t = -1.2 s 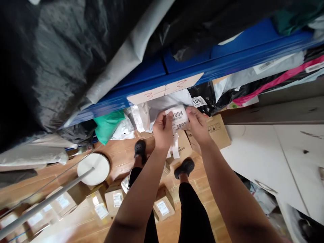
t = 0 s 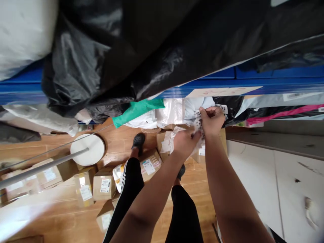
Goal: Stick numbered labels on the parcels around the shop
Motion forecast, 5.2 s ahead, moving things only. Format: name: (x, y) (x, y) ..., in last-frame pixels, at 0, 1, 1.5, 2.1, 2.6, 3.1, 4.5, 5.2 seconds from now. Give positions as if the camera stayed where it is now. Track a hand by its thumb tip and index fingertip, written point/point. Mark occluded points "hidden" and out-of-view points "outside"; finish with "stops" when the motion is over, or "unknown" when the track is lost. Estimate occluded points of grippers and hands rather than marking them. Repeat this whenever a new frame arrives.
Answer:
strip of numbered labels: (197, 128) (178, 119) (171, 121) (169, 120) (169, 119) (170, 126) (182, 123) (168, 132)
label 1005: (198, 125) (180, 114) (167, 114) (168, 113) (168, 113) (170, 122) (185, 112) hidden
shiny translucent white parcel: (170, 111) (187, 102) (176, 100) (175, 102) (176, 101) (182, 105) (182, 105) (187, 96)
left hand: (201, 133)/(194, 144) (179, 123)/(180, 119) (159, 119)/(163, 111) (154, 118)/(157, 110) (154, 118)/(157, 112) (163, 131)/(165, 130) (185, 120)/(184, 127) unknown
right hand: (201, 109)/(206, 111) (188, 109)/(192, 103) (191, 106)/(186, 96) (176, 108)/(171, 101) (176, 109)/(172, 101) (192, 127)/(184, 119) (193, 108)/(190, 110) (170, 106)/(165, 103)

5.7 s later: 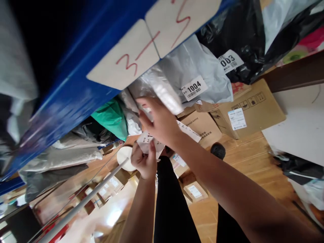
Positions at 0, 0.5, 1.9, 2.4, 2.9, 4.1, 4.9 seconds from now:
strip of numbered labels: (149, 143) (146, 133) (157, 135) (157, 133) (148, 138) (146, 157) (133, 142)
label 1007: hidden hidden hidden hidden hidden (146, 154) (123, 135)
shiny translucent white parcel: (158, 88) hidden (164, 99) (168, 96) (168, 98) (153, 103) (153, 103)
left hand: (151, 143)/(152, 145) (143, 136)/(148, 133) (128, 110)/(134, 105) (131, 109)/(139, 107) (146, 135)/(151, 142) (134, 162)/(128, 147) (125, 138)/(128, 136)

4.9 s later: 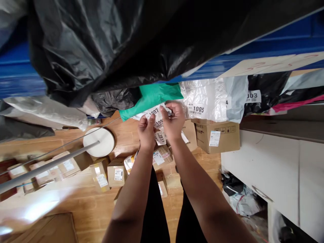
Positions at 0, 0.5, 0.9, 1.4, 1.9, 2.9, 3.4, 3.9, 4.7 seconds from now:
strip of numbered labels: (159, 123) (160, 125) (159, 125) (159, 143) (180, 134) (144, 116) (138, 110) (139, 108) (121, 122)
label 1008: (159, 123) (161, 124) (159, 123) (160, 141) (184, 132) (135, 110) (123, 100) (124, 99) (100, 115)
label 1009: hidden hidden hidden hidden hidden (144, 116) (137, 107) (138, 107) (123, 129)
black plastic parcel: (115, 101) (115, 101) (115, 101) (115, 101) (115, 101) (103, 87) (103, 86) (109, 84) (118, 105)
left hand: (154, 116)/(153, 116) (152, 115)/(151, 114) (153, 111)/(155, 113) (149, 138)/(149, 142) (172, 139)/(173, 141) (103, 98)/(96, 87) (93, 101)/(85, 90) (87, 102)/(84, 89) (112, 117)/(111, 104)
right hand: (162, 107)/(166, 107) (165, 109)/(161, 105) (159, 110)/(163, 111) (162, 127)/(168, 116) (186, 145)/(187, 145) (149, 110)/(142, 106) (137, 103)/(140, 99) (139, 103)/(140, 98) (124, 120)/(126, 111)

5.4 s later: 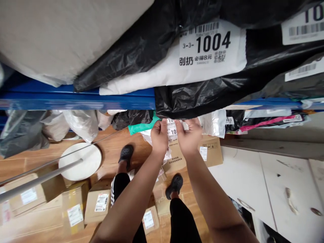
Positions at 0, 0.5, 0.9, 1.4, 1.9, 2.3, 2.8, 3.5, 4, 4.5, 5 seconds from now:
strip of numbered labels: (172, 132) (174, 142) (158, 152) (133, 134) (132, 128) (137, 129) (132, 140) (101, 136) (96, 135) (95, 133) (94, 133)
label 1008: (172, 122) hidden hidden hidden (176, 115) stops
label 1009: (173, 132) (175, 137) (159, 149) (135, 127) (136, 120) (138, 118) (138, 114) (142, 117) stops
label 1010: hidden (178, 147) (161, 158) (137, 136) (134, 132) (138, 130) (132, 134) (103, 130) (90, 117) (89, 117) (94, 122)
label 1011: hidden hidden hidden hidden hidden hidden (136, 141) (117, 135) (101, 130) (101, 129) (96, 135)
left hand: (167, 120)/(166, 129) (174, 137)/(163, 146) (153, 153)/(144, 164) (126, 136)/(123, 145) (125, 126)/(128, 125) (127, 114)/(131, 124) (128, 141)/(128, 146) (92, 131)/(98, 135) (85, 125)/(91, 117) (86, 125)/(91, 116) (87, 127)/(95, 122)
right hand: (180, 120)/(176, 119) (180, 115)/(180, 113) (194, 109)/(197, 106) (147, 114)/(150, 117) (137, 122)/(138, 116) (139, 113)/(142, 115) (141, 111)/(149, 113) (90, 119)/(95, 116) (82, 122)/(87, 117) (80, 120)/(84, 117) (84, 127)/(82, 120)

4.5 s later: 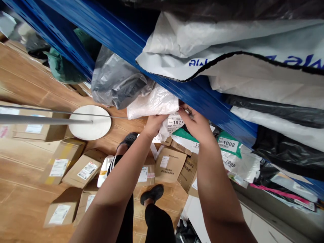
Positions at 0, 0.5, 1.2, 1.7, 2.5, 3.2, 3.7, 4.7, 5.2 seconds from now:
strip of numbered labels: (174, 124) (177, 124) (252, 215) hidden hidden hidden (188, 187) (175, 129) (171, 129)
left hand: (173, 113)/(169, 105) (174, 116)/(173, 113) (119, 215)/(110, 211) outside unknown
right hand: (180, 110)/(177, 107) (181, 117)/(179, 110) outside unknown

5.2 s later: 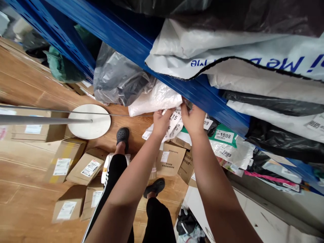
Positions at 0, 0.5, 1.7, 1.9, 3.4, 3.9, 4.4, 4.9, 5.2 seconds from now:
strip of numbered labels: (174, 124) (173, 125) (148, 116) (152, 119) (140, 124) (118, 110) (102, 104) (121, 110) (129, 105)
grey translucent parcel: (120, 78) (120, 78) (120, 78) (120, 78) (120, 78) (98, 63) (81, 54) (96, 69) (96, 69)
left hand: (174, 106)/(174, 104) (176, 108)/(173, 104) (149, 103)/(149, 104) (152, 100)/(154, 107) (143, 123)/(143, 120) (119, 104)/(117, 98) (105, 98)/(104, 94) (126, 102)/(127, 107) (124, 91)/(127, 85)
right hand: (182, 102)/(182, 100) (180, 96)/(182, 97) (156, 105)/(159, 98) (159, 104)/(162, 106) (168, 105)/(185, 102) (141, 94)/(134, 93) (141, 98)/(137, 100) (124, 97)/(124, 91) (133, 83)/(136, 82)

